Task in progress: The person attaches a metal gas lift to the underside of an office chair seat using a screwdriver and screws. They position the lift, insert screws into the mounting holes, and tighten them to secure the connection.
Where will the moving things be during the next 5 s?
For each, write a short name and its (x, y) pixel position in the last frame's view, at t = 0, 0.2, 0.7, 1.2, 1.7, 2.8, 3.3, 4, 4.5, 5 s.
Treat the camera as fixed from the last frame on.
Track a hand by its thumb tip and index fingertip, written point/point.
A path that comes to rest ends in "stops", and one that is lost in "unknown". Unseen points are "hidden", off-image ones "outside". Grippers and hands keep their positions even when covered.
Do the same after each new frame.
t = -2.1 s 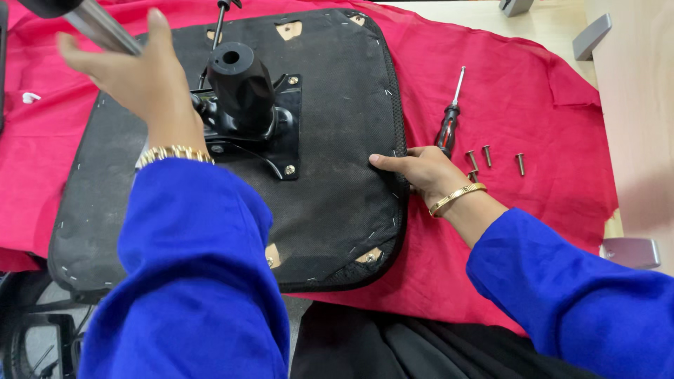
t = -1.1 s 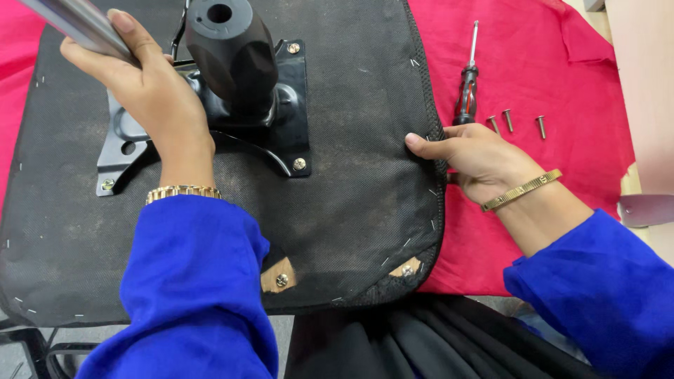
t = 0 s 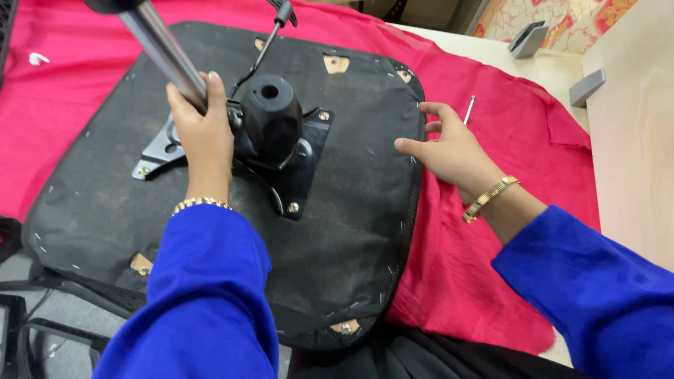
black office chair seat with gas lift: (232, 174) (235, 178) (240, 183) (234, 185) (251, 170) (256, 166) (236, 141) (236, 161) (239, 168) (234, 171)
left hand: (214, 74)/(203, 78) (210, 77)/(206, 88) (173, 40)/(85, 5) outside outside (213, 38)/(181, 4) (206, 107)/(201, 78) (184, 119)/(181, 102) (193, 128)/(199, 107) (238, 111)/(235, 93)
right hand: (399, 148)/(424, 109) (362, 124)/(377, 75) (220, 149)/(226, 88) (216, 146)/(228, 96) (198, 127)/(217, 77) (165, 198)/(212, 125) (237, 198)/(260, 143) (259, 172)/(270, 143) (247, 189)/(252, 166) (300, 156)/(306, 133)

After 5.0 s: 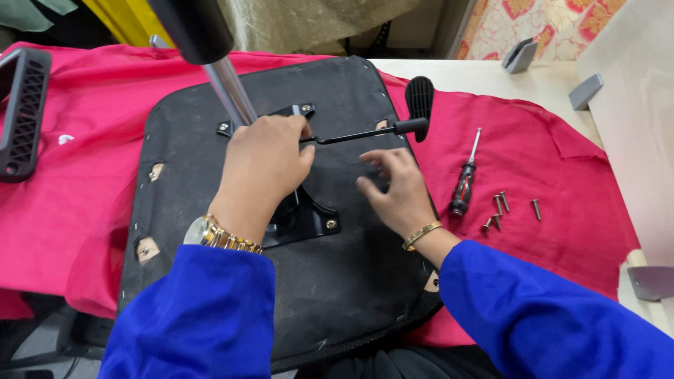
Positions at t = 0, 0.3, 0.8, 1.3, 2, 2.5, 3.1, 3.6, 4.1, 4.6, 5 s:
metal screw: (503, 200) (506, 202) (509, 205) (469, 124) (374, 102) (385, 93) (381, 121) stops
left hand: (314, 152)/(308, 135) (425, 172)/(426, 135) (465, 206)/(470, 197) (380, 84)/(385, 82) (355, 130)/(362, 121) (378, 151)/(369, 98) (378, 156)/(371, 100) (378, 149)/(367, 105) (375, 149)/(370, 105) (374, 154)/(371, 104) (376, 144)/(366, 101)
right hand: (364, 184)/(368, 162) (498, 183)/(499, 164) (511, 200)/(515, 193) (471, 114)/(469, 104) (377, 100)/(379, 88) (387, 92)/(388, 84) (382, 120)/(382, 112) (379, 129)/(392, 120) (374, 129)/(383, 115) (380, 129)/(382, 118) (378, 126)/(390, 120)

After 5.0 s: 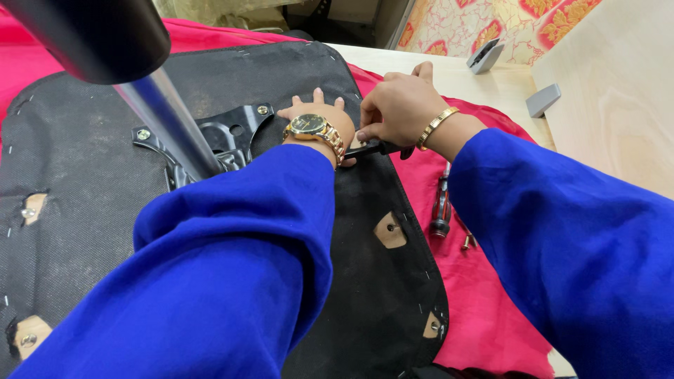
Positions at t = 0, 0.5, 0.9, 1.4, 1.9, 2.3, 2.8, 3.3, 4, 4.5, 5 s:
red and black screwdriver: (443, 195) (443, 195) (443, 195) (449, 193) (464, 179) (490, 171) (565, 65) (444, 76) (435, 71) (398, 59) (412, 52)
metal screw: (361, 138) (362, 138) (367, 140) (365, 139) (363, 138) (361, 139) (362, 138) (364, 139) (364, 137) (350, 149) hidden
left hand: (354, 156)/(339, 101) (355, 153)/(340, 102) (355, 154)/(341, 101) (364, 150)/(368, 114) (360, 147)/(355, 118) (356, 151)/(358, 139) (356, 147)/(361, 141) (359, 147)/(363, 137) (359, 146)/(364, 142) (360, 146)/(354, 133) (362, 147)/(364, 138)
right hand: (362, 141)/(376, 134) (367, 148)/(369, 137) (357, 127)/(380, 123) (422, 225)/(448, 213) (462, 215)/(462, 218) (495, 178)/(496, 195) (660, 27)/(657, 19) (456, 37)/(471, 20) (433, 30)/(460, 9) (396, 34)/outside (425, 28)/(419, 10)

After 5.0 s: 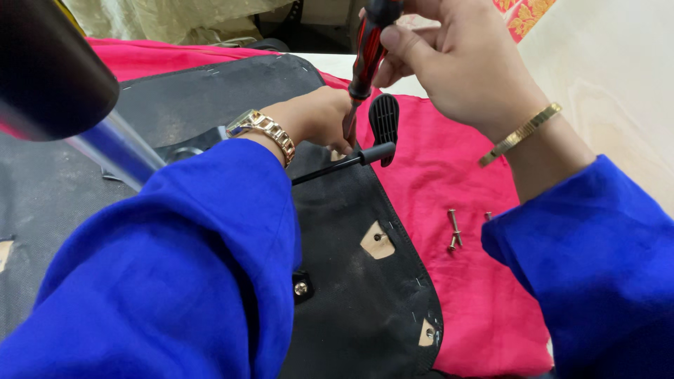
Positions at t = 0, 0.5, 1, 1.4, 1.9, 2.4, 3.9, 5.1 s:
red and black screwdriver: (364, 69) (353, 72) (363, 76) (361, 78) (344, 79) (358, 75) stops
left hand: (344, 154)/(345, 145) (342, 150)/(350, 140) (348, 153)/(345, 143) (334, 157)/(344, 149) (316, 150)/(342, 118) (294, 140)/(302, 119) (368, 76)/(362, 44) (372, 79)/(369, 52)
right hand: (385, 35)/(377, 16) (371, 32)/(359, 16) (375, 39)/(374, 9) (359, 44)/(373, 14) (341, 56)/outside (349, 53)/outside (353, 22)/outside (374, 26)/outside

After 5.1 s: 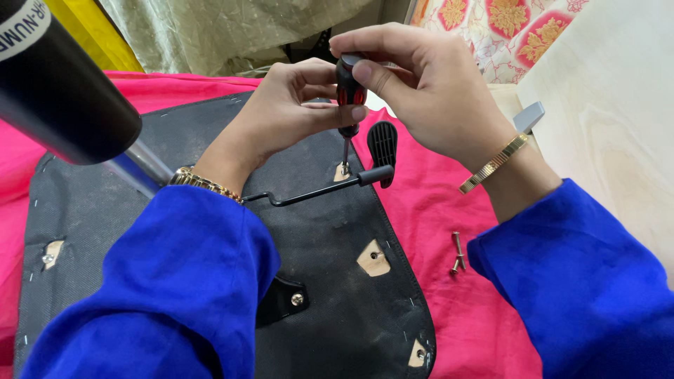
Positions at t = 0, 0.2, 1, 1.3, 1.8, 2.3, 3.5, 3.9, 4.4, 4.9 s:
red and black screwdriver: (349, 111) (353, 112) (353, 112) (355, 109) (353, 109) (353, 110) (371, 111) (363, 111) stops
left hand: (363, 114)/(363, 90) (366, 113)/(366, 98) (368, 110)/(370, 94) (371, 106)/(374, 90) (370, 110)/(371, 93) (370, 116)/(369, 107) (386, 112)/(386, 90) (386, 115)/(383, 99) (373, 109)/(377, 91) (383, 113)/(383, 101)
right hand: (359, 72)/(347, 45) (347, 72)/(357, 44) (364, 64)/(351, 39) (357, 57)/(355, 30) (359, 61)/(356, 32) (360, 65)/(351, 43) (377, 72)/(381, 42) (382, 71)/(373, 42) (372, 72)/(367, 41) (371, 80)/(376, 49)

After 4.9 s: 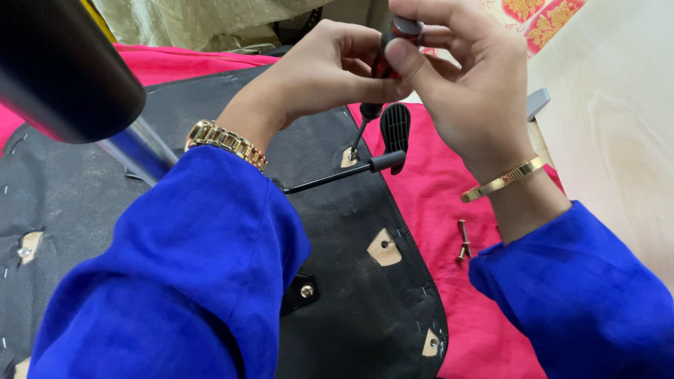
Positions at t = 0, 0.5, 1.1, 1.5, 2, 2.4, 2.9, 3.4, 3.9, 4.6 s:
left hand: (402, 89)/(401, 76) (405, 91)/(396, 70) (401, 88)/(404, 64) (403, 88)/(400, 80) (406, 87)/(403, 57) (402, 84)/(394, 54) (401, 82)/(405, 37) (399, 81)/(399, 60) (395, 80)/(401, 53) (397, 87)/(398, 53)
right hand: (396, 49)/(403, 12) (396, 47)/(408, 15) (387, 53)/(392, 16) (395, 53)/(403, 17) (399, 44)/(406, 17) (395, 34)/(400, 14) (398, 38)/(404, 15) (399, 35)/(402, 5) (382, 38)/(384, 10) (403, 41)/(394, 17)

